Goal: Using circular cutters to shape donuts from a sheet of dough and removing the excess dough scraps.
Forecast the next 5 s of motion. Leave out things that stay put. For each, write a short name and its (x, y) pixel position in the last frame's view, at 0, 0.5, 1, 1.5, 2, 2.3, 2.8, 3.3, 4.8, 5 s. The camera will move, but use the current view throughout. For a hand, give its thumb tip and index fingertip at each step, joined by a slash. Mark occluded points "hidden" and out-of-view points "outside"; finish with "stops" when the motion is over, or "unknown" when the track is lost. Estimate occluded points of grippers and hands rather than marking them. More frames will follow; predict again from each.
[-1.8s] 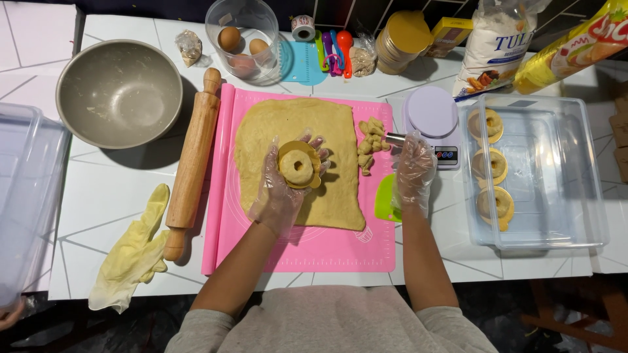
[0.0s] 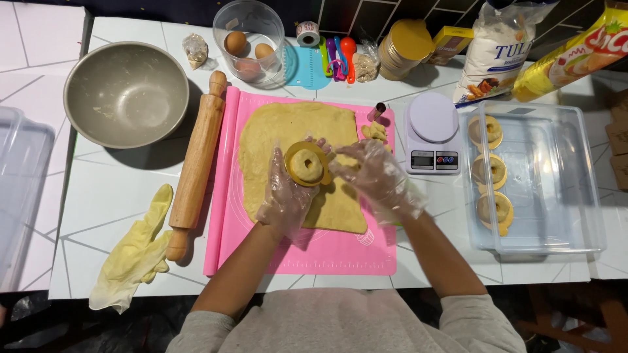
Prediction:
raw dough donut: (306, 165) (318, 173) (320, 180) (323, 186) (324, 189) (322, 189) (328, 191) (327, 181) (323, 179) (327, 185)
round yellow donut holder: (307, 165) (320, 171) (321, 176) (325, 181) (325, 179) (323, 175) (329, 186) (329, 184) (324, 181) (328, 186)
left hand: (304, 165)/(309, 152) (298, 149)/(331, 154) (309, 146)/(331, 165) (317, 155)/(339, 167) (323, 202)/(323, 169) (323, 186)/(322, 160) (314, 208)/(317, 164) (324, 210)/(315, 159) (304, 150)/(324, 159) (315, 148)/(329, 160)
right hand: (334, 161)/(341, 151) (315, 200)/(327, 145) (324, 181)/(327, 158) (322, 179)/(327, 165) (326, 184)/(327, 178) (328, 192)/(327, 175) (318, 191)/(323, 173) (345, 165)/(345, 157) (354, 167)/(330, 152) (358, 150)/(334, 143)

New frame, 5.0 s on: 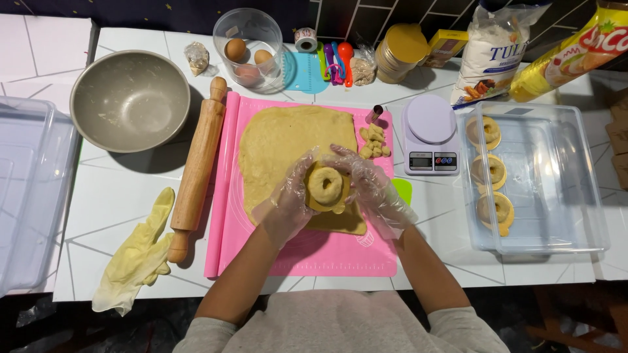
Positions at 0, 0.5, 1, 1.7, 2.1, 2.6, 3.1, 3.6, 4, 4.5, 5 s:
raw dough donut: (326, 185) (330, 192) (313, 168) (321, 178) (328, 190) (332, 201) (306, 166) (305, 165) (305, 164) (305, 164) (315, 177)
round yellow donut holder: (327, 186) (331, 196) (314, 169) (323, 179) (329, 192) (333, 207) (307, 168) (308, 166) (307, 164) (306, 165) (316, 178)
left hand: (313, 150)/(328, 161) (317, 185)/(322, 159) (289, 151)/(320, 143) (309, 148)/(316, 160) (326, 158)/(313, 157) (329, 217)/(330, 169) (296, 167)/(303, 148) (276, 156)/(308, 140) (277, 156)/(307, 138) (276, 148)/(310, 138) (289, 149)/(327, 151)
right hand: (355, 150)/(332, 145) (346, 158)/(326, 149) (318, 189)/(320, 168) (351, 174)/(344, 142) (372, 151)/(347, 146) (329, 179)/(324, 182) (332, 194)/(330, 151) (314, 196)/(310, 158) (311, 198)/(309, 179) (321, 191)/(321, 156) (324, 194)/(327, 155)

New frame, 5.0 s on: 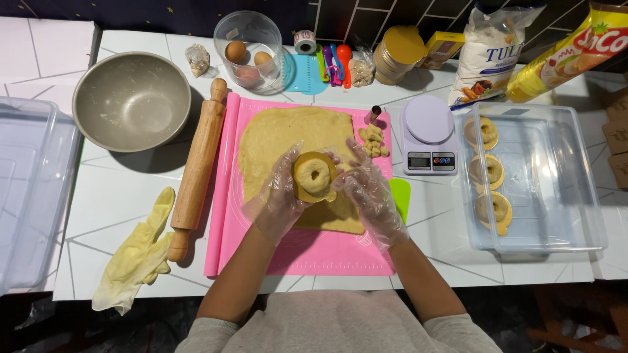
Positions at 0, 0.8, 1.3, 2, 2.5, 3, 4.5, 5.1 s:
raw dough donut: (314, 176) (318, 178) (320, 175) (316, 169) (400, 127) (555, 115) (517, 129) (517, 129)
round yellow donut holder: (315, 176) (317, 178) (320, 176) (317, 171) (396, 130) (552, 118) (516, 133) (516, 133)
left hand: (289, 148)/(326, 150) (304, 144)/(325, 153) (309, 143)/(318, 156) (295, 145)/(310, 142) (306, 169)/(306, 169) (306, 179)/(306, 190) (301, 175)/(302, 175) (304, 186)/(306, 186)
right hand: (323, 191)/(326, 152) (328, 192)/(335, 159) (324, 193)/(337, 139) (339, 172)/(337, 181) (415, 145)/(408, 148) (553, 137)/(550, 138) (530, 148)/(531, 147) (453, 139)/(451, 136)

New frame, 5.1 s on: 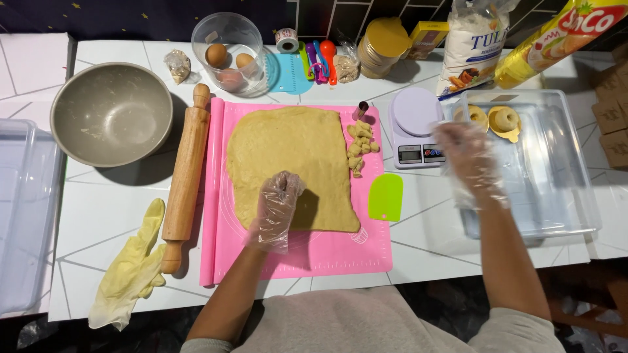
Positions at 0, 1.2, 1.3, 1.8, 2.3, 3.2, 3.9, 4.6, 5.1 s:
clump of dough scraps: (357, 153) (362, 151) (366, 149) (361, 165) (311, 169) (311, 163) (359, 156) (305, 168) (268, 178)
left hand: (295, 190)/(297, 190) (305, 180)/(303, 195) (304, 180)/(304, 192) (315, 179)/(320, 162) (303, 179)/(307, 164) (255, 152)/(305, 149) (265, 154)/(301, 152) (281, 165)/(296, 152) (255, 154)/(276, 165)
right hand: (441, 133)/(439, 131) (359, 159)/(352, 146) (365, 158)/(361, 142) (368, 170)/(363, 153) (316, 178)/(327, 157) (312, 183)/(323, 151) (363, 121)/(360, 143) (340, 140)/(316, 137) (452, 143)/(431, 157)

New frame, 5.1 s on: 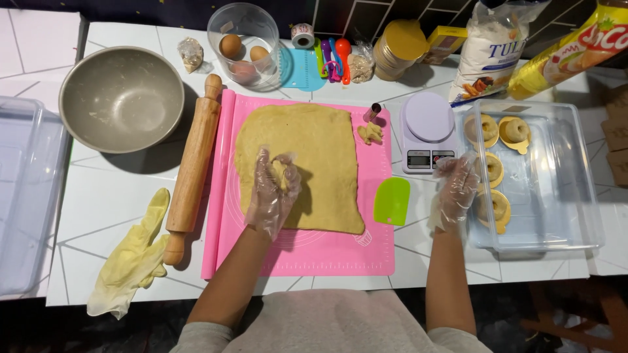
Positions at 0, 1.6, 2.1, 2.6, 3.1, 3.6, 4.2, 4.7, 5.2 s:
clump of dough scraps: (279, 174) (319, 171) (324, 166) (371, 169) (368, 178) (321, 165) (300, 164) (367, 164) (369, 166)
left hand: (266, 148)/(286, 161) (312, 189)/(326, 171) (317, 180)/(325, 157) (285, 154)/(308, 150) (285, 155)/(301, 149) (303, 159)/(316, 149) (271, 150)/(300, 148) (294, 159)/(329, 159) (288, 155)/(318, 154)
right hand: (465, 150)/(443, 162) (311, 184)/(320, 157) (331, 156)/(325, 152) (374, 146)/(366, 150) (371, 142)/(364, 152) (377, 153)/(348, 142) (357, 165)/(348, 162) (373, 156)/(356, 147) (389, 149)/(367, 149)

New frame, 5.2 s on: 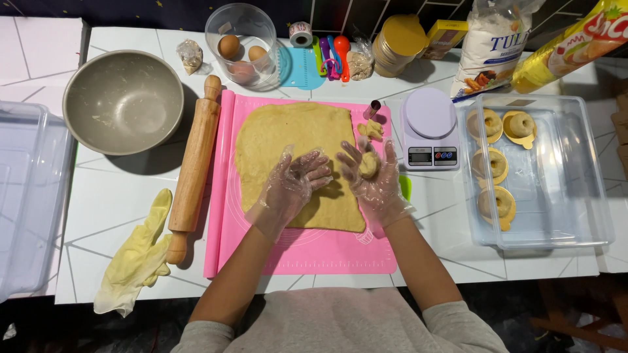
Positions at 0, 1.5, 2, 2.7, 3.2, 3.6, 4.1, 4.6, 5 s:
clump of dough scraps: (368, 164) (291, 179) (334, 169) (372, 163) (346, 158) (290, 179) (291, 176) (340, 162) (371, 165)
left hand: (286, 153)/(317, 152) (287, 147)/(294, 166) (290, 155)/(324, 152) (287, 152)/(315, 149) (298, 156)/(320, 148) (286, 159)/(297, 166) (289, 153)/(297, 159) (288, 152)/(332, 151) (289, 154)/(321, 151)
right hand: (388, 146)/(365, 146) (367, 155)/(358, 168) (322, 176)/(333, 149) (387, 142)/(368, 150) (375, 155)/(353, 139) (369, 159)/(348, 154) (355, 160)/(344, 166) (344, 159)/(343, 148) (380, 143)/(371, 150)

